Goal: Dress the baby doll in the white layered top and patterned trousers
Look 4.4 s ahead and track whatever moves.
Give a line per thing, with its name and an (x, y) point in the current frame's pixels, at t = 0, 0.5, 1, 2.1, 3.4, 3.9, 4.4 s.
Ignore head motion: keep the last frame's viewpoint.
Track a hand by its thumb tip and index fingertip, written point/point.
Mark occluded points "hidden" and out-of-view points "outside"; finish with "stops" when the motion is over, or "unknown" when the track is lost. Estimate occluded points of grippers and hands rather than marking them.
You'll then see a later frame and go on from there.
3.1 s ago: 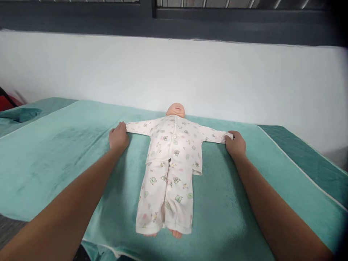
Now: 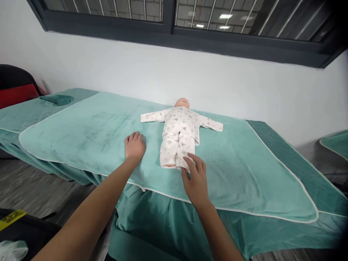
white diaper: (13, 251) (13, 251) (13, 251) (13, 251) (13, 251) (52, 236) (95, 219)
left hand: (141, 141)/(143, 136) (141, 141)/(143, 136) (141, 141)/(143, 136) (141, 141)/(143, 136) (54, 248)/(51, 231) unknown
right hand: (186, 169)/(182, 159) (178, 166)/(176, 161) (171, 164)/(172, 167) (172, 171)/(166, 168) unknown

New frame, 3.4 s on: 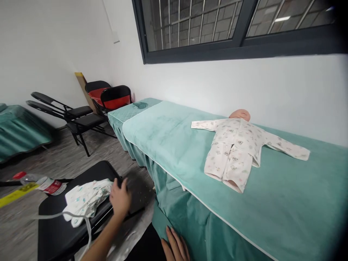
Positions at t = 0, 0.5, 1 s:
white diaper: (87, 199) (119, 191) (159, 181)

